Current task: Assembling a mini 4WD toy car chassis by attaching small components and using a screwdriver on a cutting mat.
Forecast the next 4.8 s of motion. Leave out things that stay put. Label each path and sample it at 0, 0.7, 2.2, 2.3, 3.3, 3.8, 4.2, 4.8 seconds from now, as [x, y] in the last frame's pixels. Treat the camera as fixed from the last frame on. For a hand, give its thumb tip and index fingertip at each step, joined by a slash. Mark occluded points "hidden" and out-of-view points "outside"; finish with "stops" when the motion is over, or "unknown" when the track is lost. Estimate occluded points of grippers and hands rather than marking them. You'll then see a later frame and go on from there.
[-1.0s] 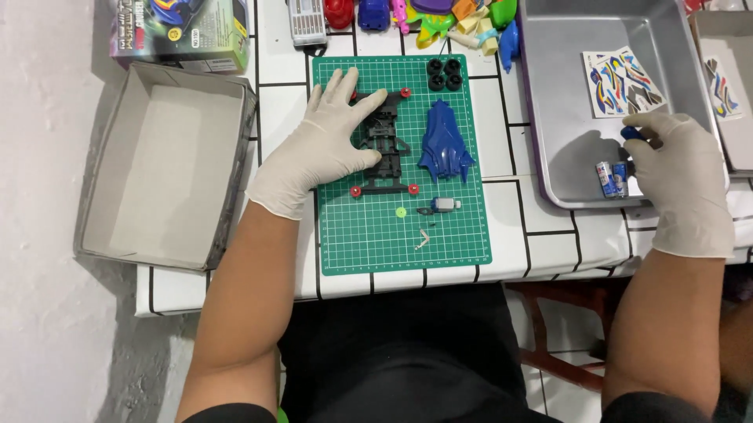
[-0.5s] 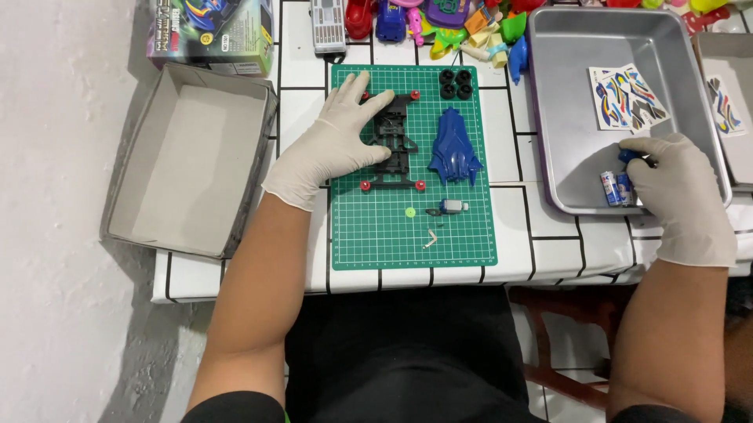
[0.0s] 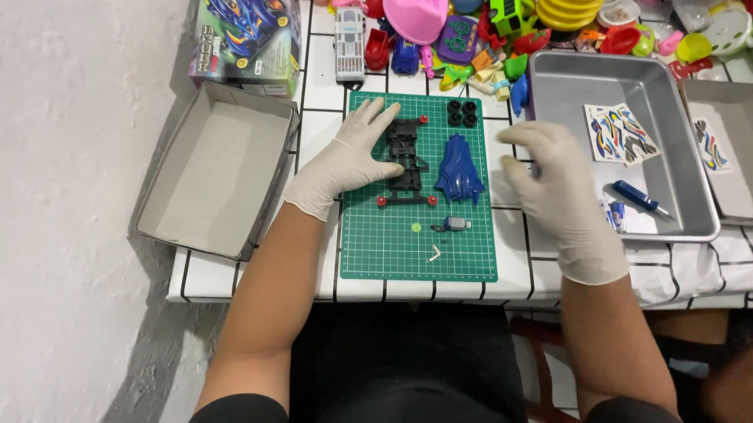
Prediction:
left hand: [405, 176]/[397, 106] [398, 167]/[388, 89] [398, 164]/[390, 89] [399, 164]/[391, 90] [401, 169]/[392, 97] [402, 172]/[393, 98] [403, 171]/[394, 98] [401, 125]/[386, 83]
right hand: [505, 159]/[498, 137] [404, 135]/[398, 129] [411, 136]/[403, 127] [413, 132]/[401, 124] [413, 134]/[406, 127] [413, 134]/[405, 129] [412, 135]/[399, 126] [434, 101]/[441, 103]

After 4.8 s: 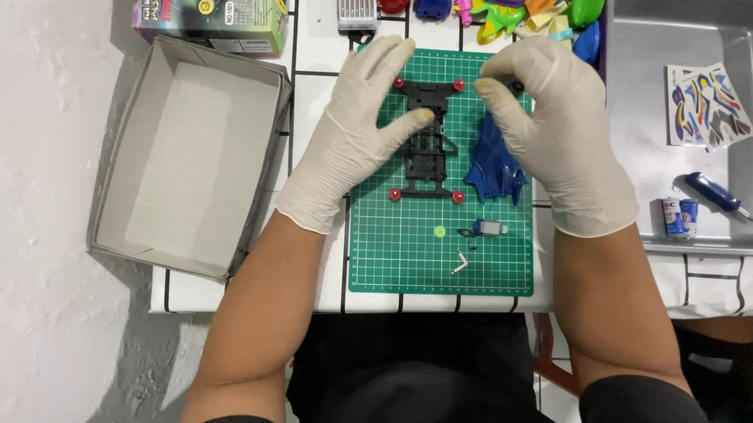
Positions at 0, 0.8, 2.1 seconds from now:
tiny black screw: [473, 248] [480, 246] [466, 103]
left hand: [433, 114]/[413, 44] [395, 77]/[385, 35] [470, 123]/[458, 85]
right hand: [481, 77]/[490, 79] [487, 240]/[490, 231] [479, 98]/[474, 105]

